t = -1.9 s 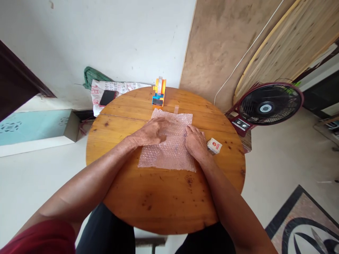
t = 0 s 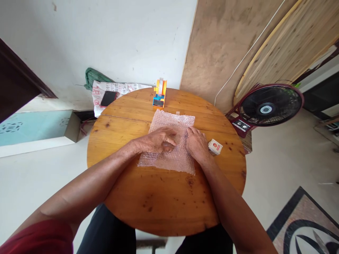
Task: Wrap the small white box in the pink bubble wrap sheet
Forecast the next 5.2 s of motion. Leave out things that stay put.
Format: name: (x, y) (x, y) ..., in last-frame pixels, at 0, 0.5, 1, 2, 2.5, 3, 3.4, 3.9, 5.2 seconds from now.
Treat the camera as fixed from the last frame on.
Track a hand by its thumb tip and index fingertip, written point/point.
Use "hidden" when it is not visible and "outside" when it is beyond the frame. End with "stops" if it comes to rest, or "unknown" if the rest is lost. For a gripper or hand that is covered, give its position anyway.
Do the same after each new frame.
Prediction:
small white box with red logo: (215, 147) (215, 147) (215, 147) (214, 147) (213, 147) (161, 129) (185, 133) (177, 140) (174, 140)
left hand: (171, 151)/(177, 149) (176, 154)/(184, 145) (175, 157)/(183, 147) (175, 157)/(183, 147) (175, 157)/(183, 148) (174, 156)/(183, 148) (167, 143)/(177, 142) (166, 140)/(172, 137) (163, 141)/(175, 136)
right hand: (190, 137)/(187, 130) (189, 137)/(187, 130) (190, 137)/(186, 130) (197, 134)/(194, 127) (212, 151)/(214, 141) (162, 134)/(160, 130) (184, 135)/(182, 130) (179, 147)/(176, 133) (177, 148)/(175, 130)

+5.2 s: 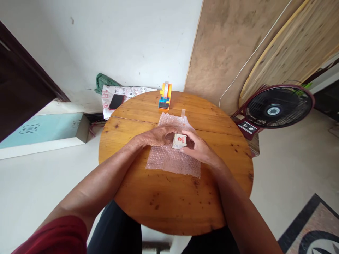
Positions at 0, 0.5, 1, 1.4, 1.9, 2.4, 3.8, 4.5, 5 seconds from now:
pink bubble wrap sheet: (174, 147) (178, 146) (182, 137) (184, 136) (183, 140) (180, 140) (179, 141) (177, 141) (180, 142)
small white box with red logo: (180, 141) (186, 144) (186, 144) (186, 144) (186, 144) (186, 144) hidden hidden hidden
left hand: (169, 142)/(180, 137) (173, 139)/(175, 134) (173, 154)/(177, 154) (182, 139)/(180, 139) (185, 146)/(179, 146) (183, 146)/(177, 145) (172, 148)/(172, 139) (176, 148)/(161, 148) unknown
right hand: (182, 149)/(180, 131) (190, 133)/(183, 133) (193, 130)/(184, 133) (189, 140)/(187, 136) (188, 142)/(189, 145) (187, 141)/(189, 144) (180, 149)/(181, 149) stops

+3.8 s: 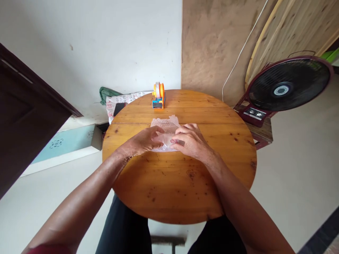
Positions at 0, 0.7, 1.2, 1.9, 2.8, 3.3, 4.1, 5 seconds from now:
pink bubble wrap sheet: (168, 136) (166, 137) (169, 137) (171, 135) (175, 134) (176, 134) (173, 133) (169, 133)
left hand: (162, 144)/(164, 135) (165, 143)/(154, 145) unknown
right hand: (171, 144)/(173, 144) (170, 144)/(174, 144) (172, 143)/(173, 144) (172, 143)/(171, 142) (183, 136)/(178, 137) (187, 136)/(190, 139) (183, 141)/(188, 144) (178, 138)/(181, 124)

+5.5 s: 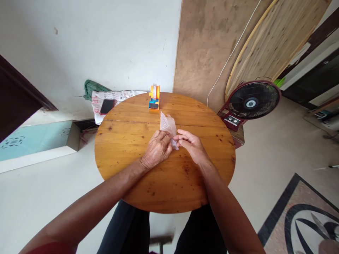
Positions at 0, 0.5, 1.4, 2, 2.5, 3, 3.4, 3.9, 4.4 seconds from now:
left hand: (170, 143)/(174, 138) (167, 142)/(168, 131) (170, 140)/(168, 138) (171, 141)/(169, 139) (170, 143)/(168, 139) (171, 142)/(169, 138) stops
right hand: (179, 141)/(177, 131) (173, 144)/(172, 130) (175, 146)/(172, 130) (186, 128)/(181, 126) (174, 119)/(167, 117) (175, 118)/(175, 118) (171, 118)/(173, 120) (173, 117)/(175, 118) (174, 116)/(175, 117)

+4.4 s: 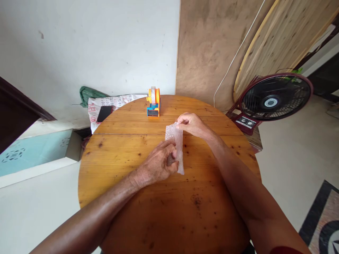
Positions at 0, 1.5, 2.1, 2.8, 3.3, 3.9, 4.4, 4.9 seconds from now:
left hand: (175, 162)/(175, 159) (175, 162)/(176, 140) (175, 163)/(181, 147) (176, 163)/(180, 151) (175, 162)/(180, 151) (176, 161)/(177, 159) (175, 161)/(175, 162) (176, 162)/(176, 162)
right hand: (177, 126)/(179, 127) (173, 130)/(176, 129) (173, 131)/(175, 130) (177, 129)/(181, 132) (173, 134)/(178, 134) (173, 135)/(180, 134) (173, 134)/(179, 134) (172, 131)/(178, 132)

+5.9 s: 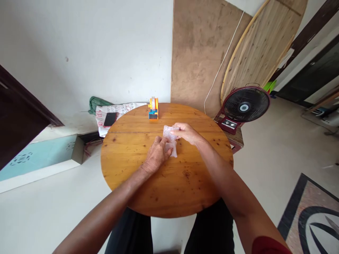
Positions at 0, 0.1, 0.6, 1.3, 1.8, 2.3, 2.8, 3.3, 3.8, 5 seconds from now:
pink bubble wrap sheet: (170, 140) (170, 141) (169, 146) (169, 151) (168, 152) (168, 153) (172, 146) (171, 144) (170, 146) (170, 148)
left hand: (170, 149)/(169, 144) (170, 149)/(167, 144) (170, 149)/(165, 136) (168, 151)/(168, 148) (163, 157)/(169, 148) (169, 159)/(168, 148) (174, 144)/(174, 142) (173, 141)/(177, 139) (174, 147)/(176, 141) (175, 148)/(176, 143)
right hand: (170, 133)/(173, 133) (171, 135)/(175, 135) (172, 142)/(174, 143) (173, 150)/(173, 155) unknown

